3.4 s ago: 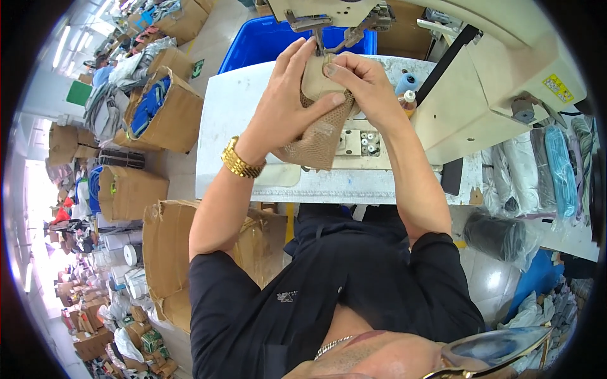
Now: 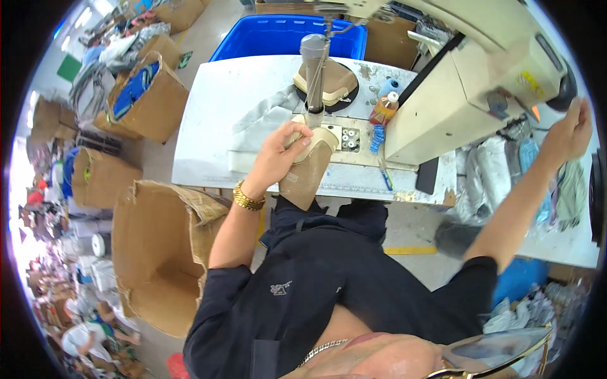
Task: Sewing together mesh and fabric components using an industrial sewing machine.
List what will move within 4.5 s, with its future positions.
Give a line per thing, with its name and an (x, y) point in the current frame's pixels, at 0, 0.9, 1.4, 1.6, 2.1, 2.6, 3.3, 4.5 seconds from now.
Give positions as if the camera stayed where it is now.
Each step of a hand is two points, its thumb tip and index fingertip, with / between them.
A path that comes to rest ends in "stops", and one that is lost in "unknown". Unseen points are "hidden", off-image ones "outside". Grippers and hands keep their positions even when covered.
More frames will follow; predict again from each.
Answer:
beige mesh zipper pouch: (306, 166) (305, 47) (288, 199) (290, 204) (293, 201) (293, 203) (270, 31) hidden
beige mesh zipper pouch: (331, 81) (331, 81) (331, 81) (331, 81) (331, 81) (331, 81) (331, 81) (255, 157)
left hand: (309, 139)/(306, 134) (323, 26)/(317, 22) (263, 182)/(255, 157) (251, 185)/(260, 166) (253, 179)/(268, 174) (253, 179)/(269, 178) (282, 93)/(286, 94) (229, 160)/(229, 150)

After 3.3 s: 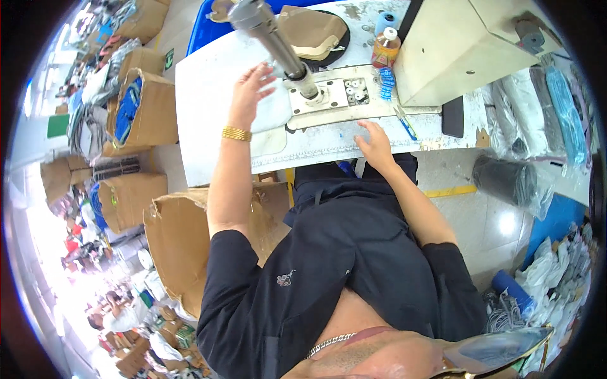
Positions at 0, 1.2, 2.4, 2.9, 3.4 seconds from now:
beige mesh zipper pouch: (311, 33) (251, 150) (334, 179) (335, 178) (336, 205)
left hand: (261, 67)/(267, 65) (229, 158)/(226, 146) (321, 181)/(323, 174) (328, 178)/(326, 169) (329, 204)/(316, 180)
right hand: (355, 139)/(361, 123) (345, 153)/(340, 139) (350, 163)/(345, 150) (358, 159)/(354, 147) (316, 140)/(320, 146)

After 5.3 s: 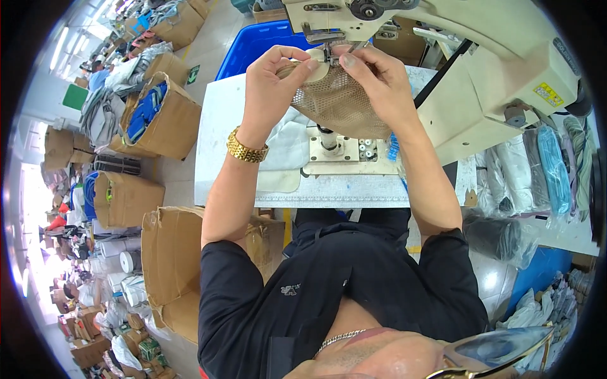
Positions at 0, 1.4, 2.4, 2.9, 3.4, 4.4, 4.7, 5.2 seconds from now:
beige mesh zipper pouch: (335, 98) (337, 96) (332, 93) (331, 83) (329, 77) (340, 73) (343, 73) (348, 75)
left hand: (314, 64)/(308, 59) (315, 61)/(307, 61) (313, 62)/(311, 56) (312, 62)/(306, 58) (305, 99)/(322, 86) (316, 96)/(324, 86) (315, 93)/(323, 84) (315, 91)/(323, 81)
right hand: (341, 70)/(339, 61) (339, 71)/(335, 58) (343, 62)/(328, 47) (360, 68)/(361, 49) (349, 107)/(320, 107) (376, 103)/(354, 94) (380, 93)/(363, 83) (377, 99)/(360, 88)

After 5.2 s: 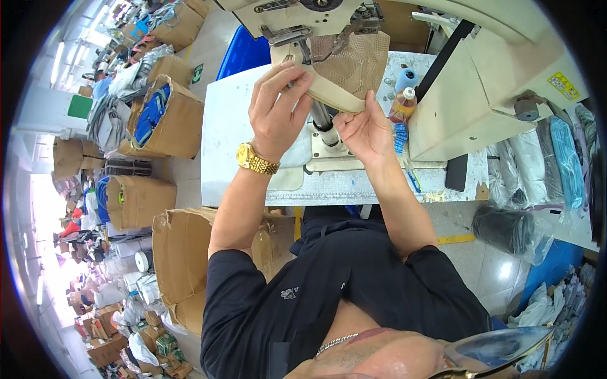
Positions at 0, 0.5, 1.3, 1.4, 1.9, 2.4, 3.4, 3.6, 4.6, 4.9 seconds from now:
beige mesh zipper pouch: (340, 69) (345, 71) (355, 96) (355, 95) (357, 91) (357, 96) (362, 95) (362, 92) (359, 85) (354, 79)
left hand: (305, 90)/(310, 79) (302, 84)/(306, 75) (298, 83)/(300, 68) (298, 84)/(302, 69) (301, 85)/(303, 70) (303, 90)/(304, 75) (310, 94)/(307, 73) (309, 93)/(306, 73) (314, 100)/(311, 83) (314, 97)/(312, 81)
right hand: (374, 92)/(356, 81) (373, 99)/(356, 88) (352, 148)/(337, 133) (352, 150)/(336, 135) (416, 111)/(415, 94) (390, 142)/(396, 116) (395, 137)/(398, 109) (392, 135)/(398, 105) (395, 106)/(421, 74) (359, 123)/(366, 94)

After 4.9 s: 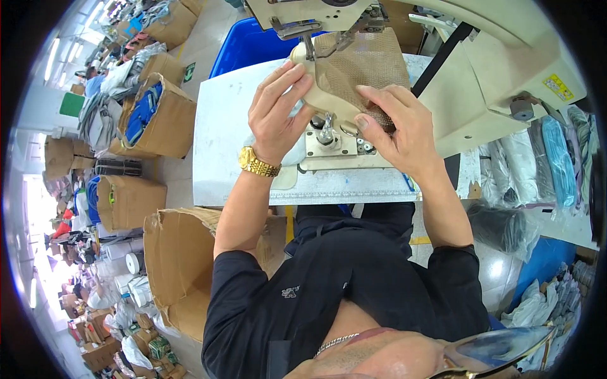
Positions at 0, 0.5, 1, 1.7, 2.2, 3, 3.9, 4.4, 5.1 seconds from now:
beige mesh zipper pouch: (353, 78) (347, 77) (343, 90) (335, 106) (320, 120) (294, 121) (297, 118) (303, 109) (303, 88)
left hand: (311, 95)/(310, 78) (309, 96)/(317, 84) (307, 84)/(313, 73) (304, 86)/(298, 79) (291, 71)/(288, 68) (296, 92)/(295, 56) (301, 78)/(295, 49) (302, 66)/(296, 45) (293, 67)/(282, 55)
right hand: (357, 120)/(364, 92) (351, 95)/(347, 73) (345, 85)/(339, 66) (340, 93)/(333, 66) (328, 102)/(327, 65) (309, 108)/(321, 67) (311, 91)/(319, 54) (316, 78)/(317, 53) (309, 100)/(323, 101)

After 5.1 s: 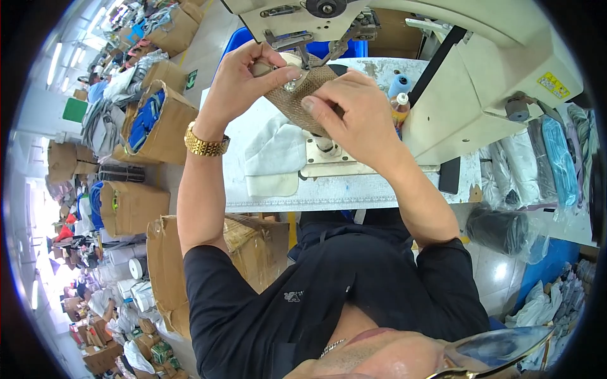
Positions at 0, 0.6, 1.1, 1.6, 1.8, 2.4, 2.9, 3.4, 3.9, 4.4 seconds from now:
beige mesh zipper pouch: (302, 97) (308, 96) (306, 95) (306, 95) (308, 94) (308, 92) (302, 84) (324, 83) (333, 81) (335, 74)
left hand: (292, 76)/(281, 64) (290, 80)/(293, 71) (290, 78)/(292, 67) (288, 69)/(287, 62) (291, 68)/(287, 61) (294, 76)/(281, 75) (287, 93)/(282, 78) (299, 104)/(304, 93) (298, 100)/(304, 87) (297, 92)/(306, 81)
right hand: (308, 108)/(321, 109) (322, 84)/(330, 74) (325, 71)/(322, 60) (329, 74)/(318, 63) (327, 72)/(317, 58) (328, 68)/(314, 54) (347, 126)/(328, 130) (361, 114)/(342, 108) (364, 115)/(341, 107) (370, 103)/(343, 97)

